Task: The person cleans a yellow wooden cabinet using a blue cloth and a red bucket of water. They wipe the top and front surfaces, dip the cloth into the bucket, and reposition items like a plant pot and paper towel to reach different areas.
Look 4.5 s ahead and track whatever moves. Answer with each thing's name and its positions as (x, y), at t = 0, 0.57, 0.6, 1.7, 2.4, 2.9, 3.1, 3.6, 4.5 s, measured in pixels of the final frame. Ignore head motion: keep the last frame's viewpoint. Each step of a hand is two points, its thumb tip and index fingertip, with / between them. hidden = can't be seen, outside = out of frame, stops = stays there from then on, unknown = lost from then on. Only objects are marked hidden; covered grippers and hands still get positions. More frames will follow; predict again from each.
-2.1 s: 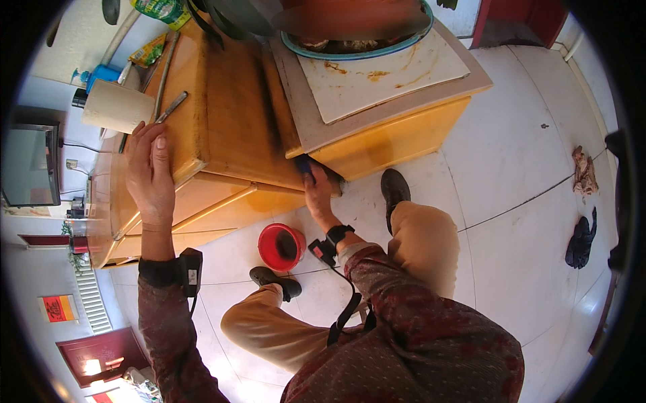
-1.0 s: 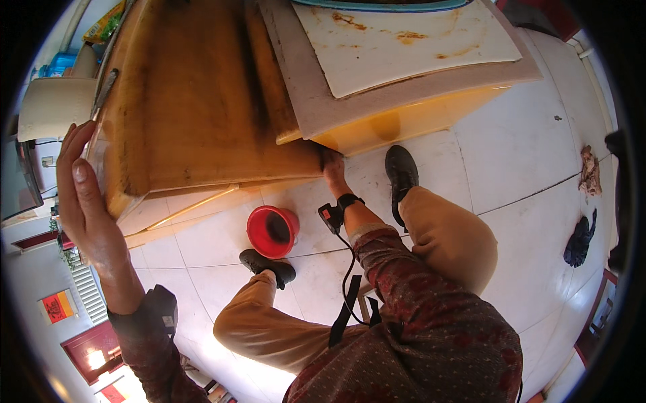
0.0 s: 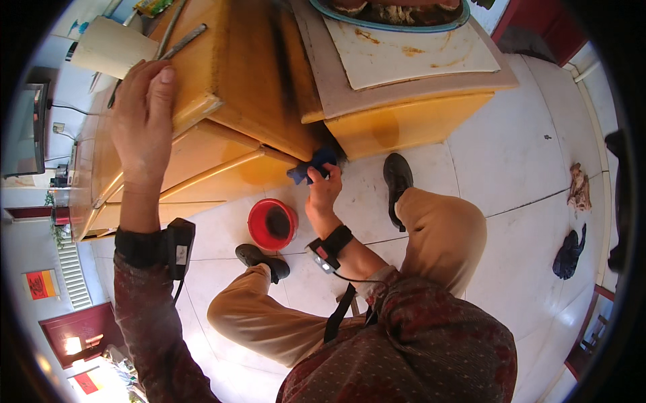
blue cloth: (314, 166) (253, 126) (263, 131) (340, 179) (302, 229) (298, 262) (312, 259) (318, 250) (225, 119)
left hand: (167, 73)/(163, 64) (166, 71)/(163, 62) (165, 72)/(163, 62) (158, 79)/(159, 65) (215, 218)/(183, 200) (300, 266)/(287, 246) (316, 270)/(297, 240) (308, 259)/(299, 245) (259, 250)/(252, 234)
right hand: (309, 167)/(322, 163) (253, 150)/(264, 135) (260, 151)/(270, 136) (339, 180)/(339, 170) (308, 224)/(304, 212) (295, 259)/(295, 254) (304, 255)/(303, 248) (317, 241)/(314, 234) (247, 132)/(225, 125)

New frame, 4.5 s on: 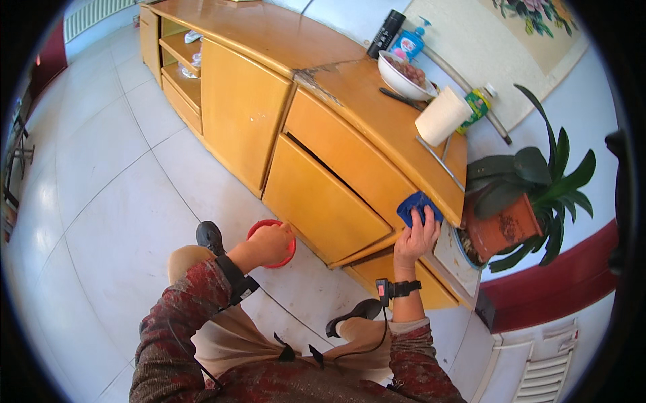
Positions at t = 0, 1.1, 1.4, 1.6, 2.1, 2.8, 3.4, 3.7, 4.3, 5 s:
blue cloth: (417, 209) (288, 139) (289, 142) (299, 156) (380, 234) (313, 207) (328, 185) (271, 166) (361, 244) (313, 264)
left hand: (286, 254)/(290, 240) (305, 269)/(300, 260) (297, 264)/(299, 262) (291, 261)/(292, 258) (288, 272)/(288, 270) (286, 272)/(280, 264) (288, 276)/(286, 274) (290, 275)/(289, 271) (286, 276)/(286, 275) (285, 281)/(285, 277)
right hand: (414, 223)/(414, 210) (284, 156)/(283, 150) (283, 157)/(281, 148) (293, 173)/(295, 166) (378, 247)/(375, 239) (313, 221)/(310, 214) (329, 199)/(324, 191) (271, 180)/(268, 173) (362, 257)/(358, 251) (300, 254)/(316, 256)

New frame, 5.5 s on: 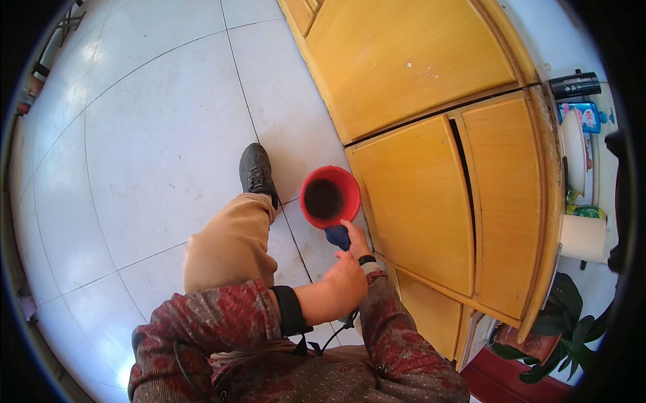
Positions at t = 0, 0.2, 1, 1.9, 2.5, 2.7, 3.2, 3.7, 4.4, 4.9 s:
blue cloth: (338, 236) (325, 208) (402, 154) (370, 195) (383, 288) (366, 272) (369, 242) (344, 167) (343, 163) (423, 149)
red plastic bucket: (330, 197) (318, 168) (302, 130) stops
left hand: (344, 295)/(347, 281) (343, 295)/(346, 282) (338, 302)/(342, 290) (341, 304)/(346, 289) (336, 286)/(337, 283) (329, 284)/(332, 281) (329, 300)/(334, 288) (327, 296)/(336, 275) (332, 297)/(332, 282) (326, 289)/(332, 280)
right hand: (344, 219)/(338, 225) (331, 189)/(326, 195) (400, 153)/(409, 141) (363, 212)/(365, 211) (387, 279)/(385, 277) (379, 268)/(369, 270) (367, 241)/(367, 245) (337, 167)/(340, 169) (353, 168)/(350, 162) (425, 169)/(436, 148)

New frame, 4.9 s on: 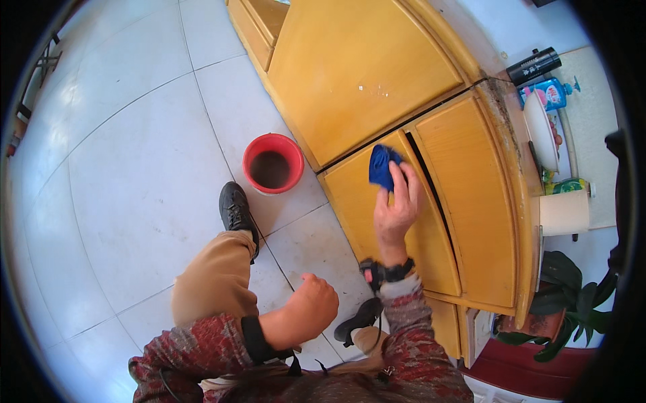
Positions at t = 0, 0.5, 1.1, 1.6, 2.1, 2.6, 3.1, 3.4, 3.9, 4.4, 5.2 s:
blue cloth: (384, 167) (353, 157) (369, 152) (332, 174) (393, 138) (452, 104) (456, 102) (456, 103) (470, 103) (427, 119) (397, 157)
left hand: (314, 311)/(318, 302) (320, 315)/(322, 305) (324, 322)/(326, 306) (310, 299)/(308, 284) (329, 300)/(327, 291) (338, 300)/(334, 287) (337, 297)/(332, 285) (334, 293)/(331, 286) (338, 291)/(337, 287) (332, 291)/(328, 285) (341, 296)/(337, 284)
right hand: (389, 186)/(396, 164) (349, 164)/(351, 157) (361, 157)/(362, 154) (319, 181)/(321, 178) (367, 155)/(371, 153) (453, 117)/(453, 115) (454, 120)/(455, 111) (450, 116)/(451, 107) (442, 111)/(444, 105) (406, 133)/(407, 129) (423, 164)/(420, 153)

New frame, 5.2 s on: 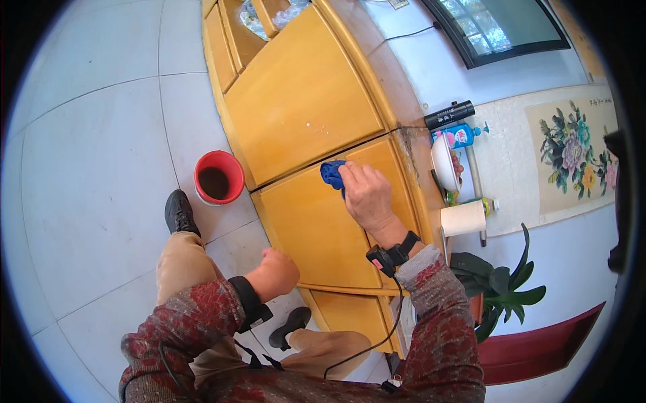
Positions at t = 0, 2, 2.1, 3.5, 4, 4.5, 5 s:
blue cloth: (334, 174) (355, 168) (365, 162) (366, 143) (338, 161) (333, 160) (338, 159)
left hand: (284, 289)/(279, 279) (296, 269)/(293, 253) (296, 269)/(293, 253) (284, 277)/(281, 271) (283, 280)/(280, 278) (281, 286)/(281, 281) (278, 289)/(279, 283)
right hand: (352, 179)/(350, 172) (359, 169)/(366, 154) (368, 164)/(375, 150) (371, 143)/(372, 142) (329, 163)/(331, 160) (324, 160)/(327, 159) (319, 162)/(322, 162)

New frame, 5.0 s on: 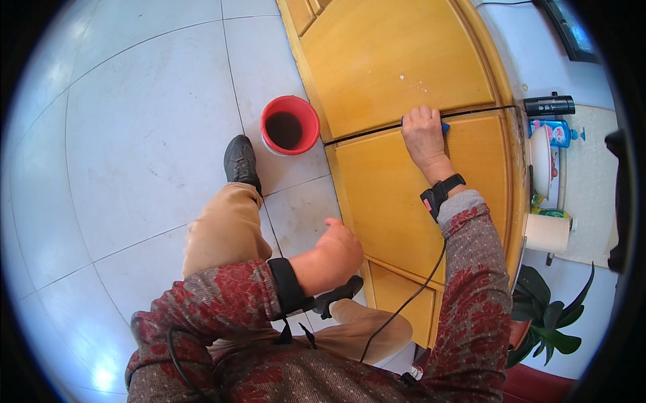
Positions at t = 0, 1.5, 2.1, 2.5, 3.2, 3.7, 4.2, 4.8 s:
blue cloth: (432, 125) (327, 146) (332, 182) (347, 242) (353, 248) (406, 284) (380, 285) (368, 283)
left hand: (336, 266)/(338, 258) (336, 256)/(339, 232) (324, 264)/(337, 233) (318, 265)/(332, 232) (343, 245)/(356, 223) (379, 275)/(380, 261) (372, 275)/(370, 270) (274, 153)/(265, 142)
right hand: (410, 124)/(413, 125) (313, 154)/(314, 149) (324, 194)/(327, 190) (338, 253)/(340, 250) (359, 249)/(356, 238) (414, 293)/(412, 274) (376, 289)/(385, 276) (368, 287)/(373, 275)

